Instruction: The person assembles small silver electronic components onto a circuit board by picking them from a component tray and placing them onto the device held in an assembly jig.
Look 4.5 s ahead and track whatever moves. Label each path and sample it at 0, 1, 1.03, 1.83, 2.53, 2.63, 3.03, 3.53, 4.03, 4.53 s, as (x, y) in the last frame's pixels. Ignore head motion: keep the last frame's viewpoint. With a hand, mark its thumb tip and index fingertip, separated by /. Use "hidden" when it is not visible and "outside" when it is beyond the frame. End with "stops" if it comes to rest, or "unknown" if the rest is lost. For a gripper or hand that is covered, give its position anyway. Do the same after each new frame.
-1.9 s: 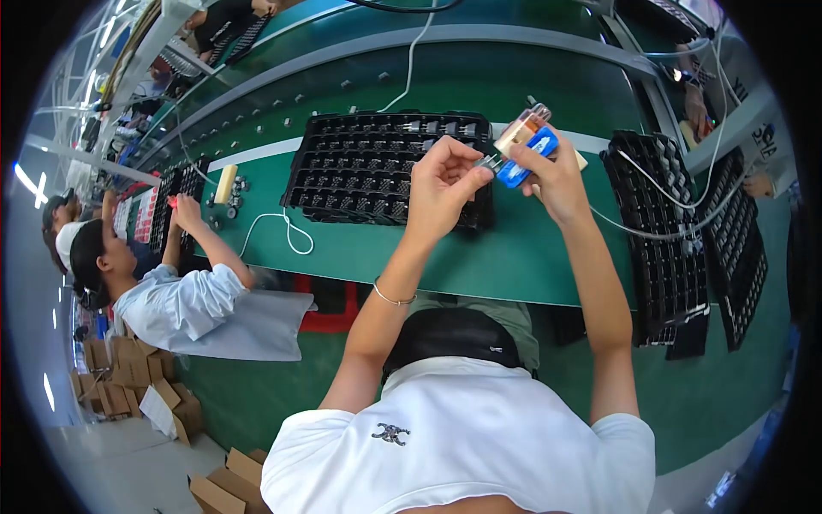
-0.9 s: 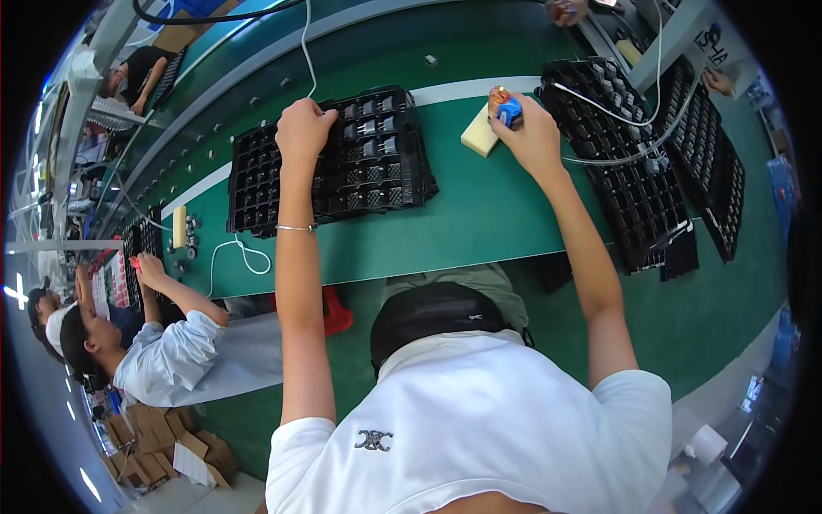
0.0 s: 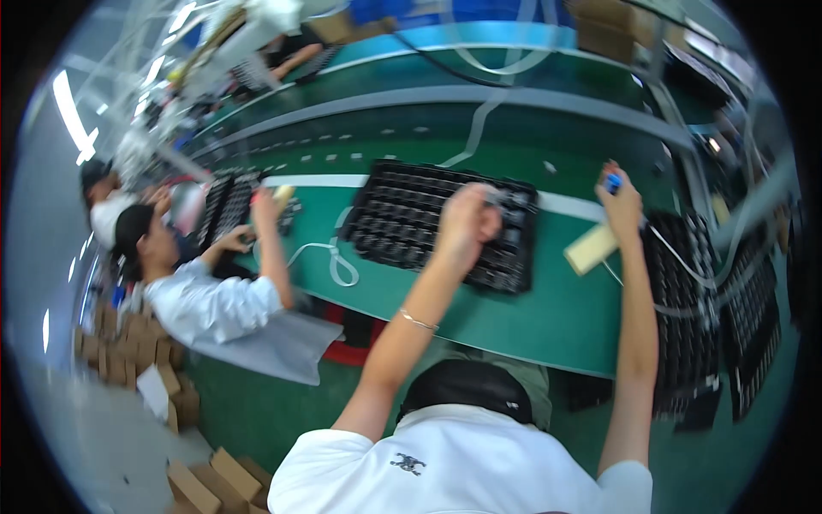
blue and clear handheld jig: (611, 181) (571, 223) (577, 225) (642, 242) (622, 239) (623, 238) (619, 236) (623, 236) (643, 240) (622, 240)
small silver pronged component: (492, 197) (554, 236) (560, 239) hidden hidden hidden hidden hidden hidden hidden
left hand: (480, 187)/(489, 197) (545, 244)/(533, 229) (548, 246)/(537, 231) (502, 204)/(468, 205) (527, 223)/(519, 211) stops
right hand: (600, 187)/(613, 169) (564, 222)/(558, 214) (567, 225)/(560, 216) (624, 245)/(632, 235) (612, 247)/(628, 233) (611, 247)/(628, 232) (608, 246)/(623, 232) (611, 245)/(627, 234) (628, 238)/(634, 237) (613, 247)/(625, 238)

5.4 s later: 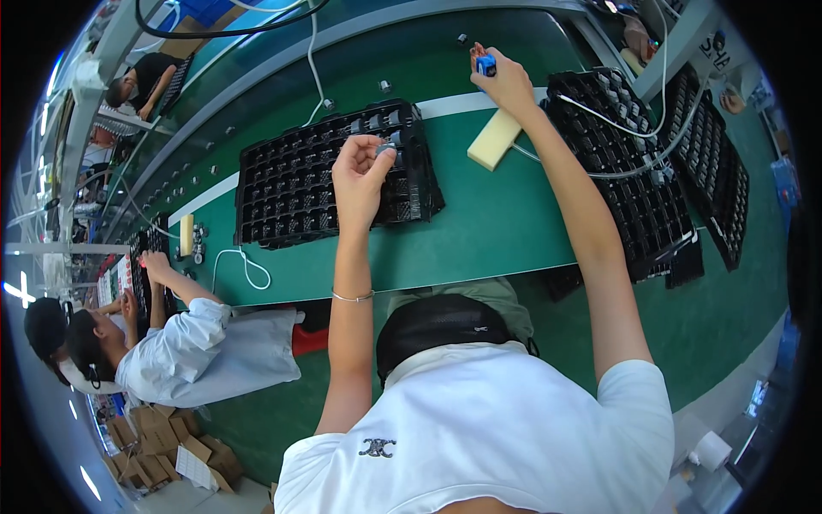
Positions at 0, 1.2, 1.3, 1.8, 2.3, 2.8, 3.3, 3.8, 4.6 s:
blue and clear handheld jig: (483, 62) (491, 138) (513, 121) (508, 122) (502, 106) (473, 52) (449, 118) (467, 142) (507, 118)
small silver pronged component: (385, 149) (445, 158) hidden hidden hidden hidden hidden (418, 93) (418, 93)
small silver pronged component: hidden hidden hidden (371, 145) (386, 148) (389, 140) (416, 145) (440, 161) hidden
left hand: (391, 150)/(383, 143) (426, 169)/(389, 160) (389, 154)/(356, 161) (380, 147)/(363, 147) (395, 151)/(388, 141) (396, 150)/(387, 138) (426, 157)/(408, 143) (450, 178)/(429, 154) (350, 115)/(335, 116)
right hand: (475, 78)/(485, 60) (480, 143)/(474, 134) (495, 135)/(500, 122) (495, 135)/(512, 115) (488, 116)/(503, 95) (465, 66)/(476, 51) (433, 125)/(428, 119) (461, 143)/(448, 140) (494, 128)/(510, 111)

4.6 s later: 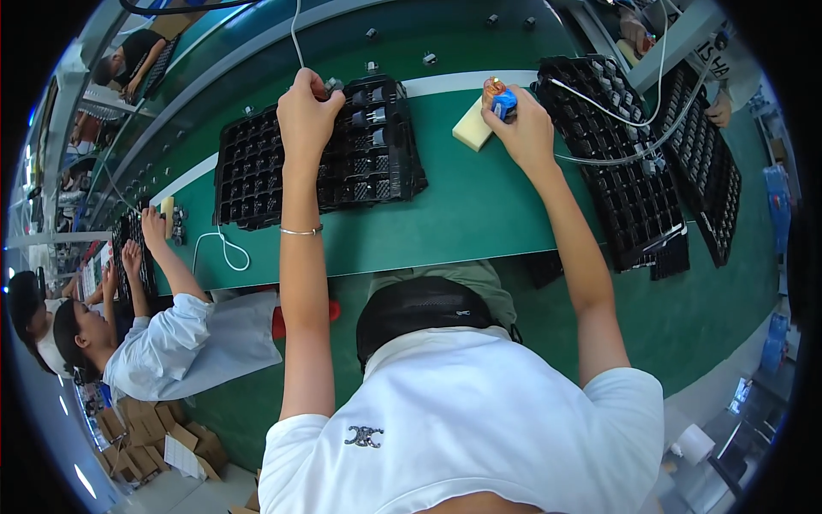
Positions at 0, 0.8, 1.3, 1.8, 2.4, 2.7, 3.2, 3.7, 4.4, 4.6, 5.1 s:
blue and clear handheld jig: (500, 99) (498, 98) (516, 91) (498, 99) (497, 97) (469, 45) (446, 42) (447, 91) (500, 96) (510, 108) (504, 103)
small silver pronged component: (331, 86) (367, 87) (354, 116) (346, 121) (352, 127) (358, 122) (371, 116) (401, 118) (471, 108) hidden hidden
left hand: (337, 91)/(322, 92) (371, 91)/(360, 80) (366, 110)/(369, 114) (348, 113)/(359, 107) (375, 126)/(372, 103) (367, 132)/(364, 111) (386, 120)/(376, 116) (415, 120)/(402, 117) (382, 113)/(359, 112) (368, 111)/(339, 124) (369, 115)/(351, 117)
right hand: (486, 108)/(503, 92) (486, 108)/(503, 92) (496, 99)/(510, 95) (487, 111)/(504, 100) (486, 109)/(501, 91) (458, 58)/(469, 39) (433, 42)/(439, 36) (431, 89)/(424, 82) (484, 101)/(485, 97) (496, 115)/(511, 101) (491, 114)/(510, 96)

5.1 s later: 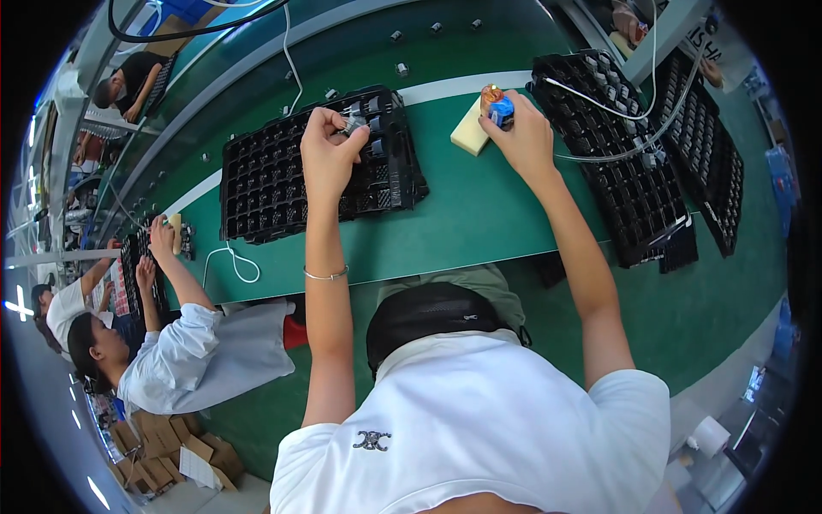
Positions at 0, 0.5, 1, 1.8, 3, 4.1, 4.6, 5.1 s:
blue and clear handheld jig: (497, 105) (480, 66) (442, 45) (457, 118) (494, 97) (494, 102) (488, 85) (447, 39)
small silver pronged component: (355, 125) (363, 119) (369, 119) (414, 140) hidden hidden hidden hidden
left hand: (363, 128)/(346, 131) (368, 127)/(368, 122) (374, 123)/(374, 118) (439, 144)/(417, 133) (383, 135)/(369, 131) (381, 136)/(374, 133) (380, 139)/(374, 132) (379, 136)/(370, 127)
right hand: (485, 118)/(503, 99) (464, 84)/(481, 63) (433, 61)/(444, 50) (451, 114)/(436, 115) (481, 112)/(499, 92) (480, 114)/(499, 99) (472, 97)/(490, 76) (437, 55)/(448, 38)

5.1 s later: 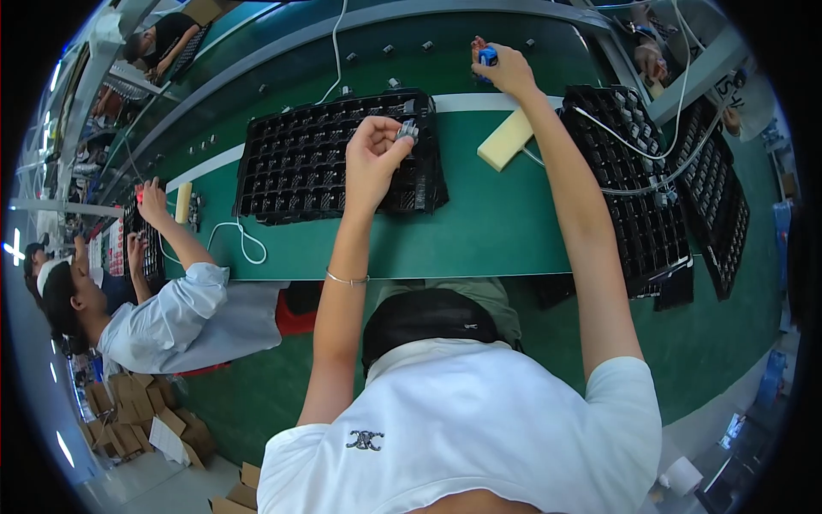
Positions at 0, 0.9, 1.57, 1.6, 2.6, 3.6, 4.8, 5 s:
blue and clear handheld jig: (484, 54) (523, 130) (526, 124) (526, 125) (521, 122) (521, 123) (518, 108) (544, 100)
small silver pronged component: (407, 131) (496, 142) hidden hidden hidden hidden hidden (521, 106)
small silver pronged component: hidden hidden (399, 130) (399, 130) (414, 147) stops
left hand: (411, 138)/(403, 127) (420, 142)/(388, 147) (405, 141)/(383, 142) (407, 141)/(385, 141) (423, 150)/(411, 144) stops
right hand: (473, 68)/(485, 53) (506, 139)/(512, 130) (511, 135)/(531, 120) (511, 134)/(531, 119) (510, 133)/(525, 123) (512, 133)/(528, 128) (510, 120)/(529, 120) (532, 103)/(534, 104)

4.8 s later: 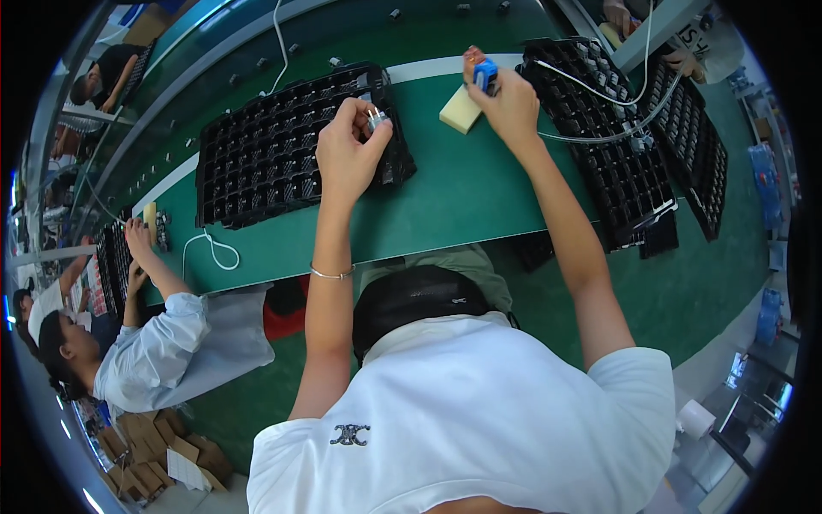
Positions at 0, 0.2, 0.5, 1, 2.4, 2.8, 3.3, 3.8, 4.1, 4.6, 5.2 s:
blue and clear handheld jig: (482, 71) (508, 60) (486, 80) (486, 82) (440, 72) (449, 95) (493, 90) (490, 90) (489, 86) (441, 23) (438, 68)
small silver pronged component: hidden (484, 67) hidden hidden (394, 41) stops
small silver pronged component: (376, 120) (378, 119) (378, 119) (379, 121) (403, 101) (422, 115) hidden hidden hidden hidden (421, 36)
small silver pronged component: hidden hidden hidden hidden hidden hidden hidden hidden (361, 85) (351, 88) (403, 86)
left hand: (388, 123)/(376, 117) (389, 123)/(376, 118) (390, 124)/(377, 118) (389, 124)/(376, 118) (411, 113)/(396, 102) (427, 130)/(405, 115) (374, 96)/(343, 109) (368, 99)/(348, 104) (364, 91)/(353, 96) (340, 76)/(354, 82) (412, 93)/(397, 87)
right hand: (474, 83)/(494, 82) (496, 64)/(498, 65) (475, 96)/(496, 91) (472, 97)/(495, 94) (423, 76)/(416, 69) (442, 98)/(429, 96) (477, 99)/(493, 85) (475, 98)/(492, 84) (475, 93)/(489, 76) (433, 34)/(444, 20) (425, 68)/(416, 64)

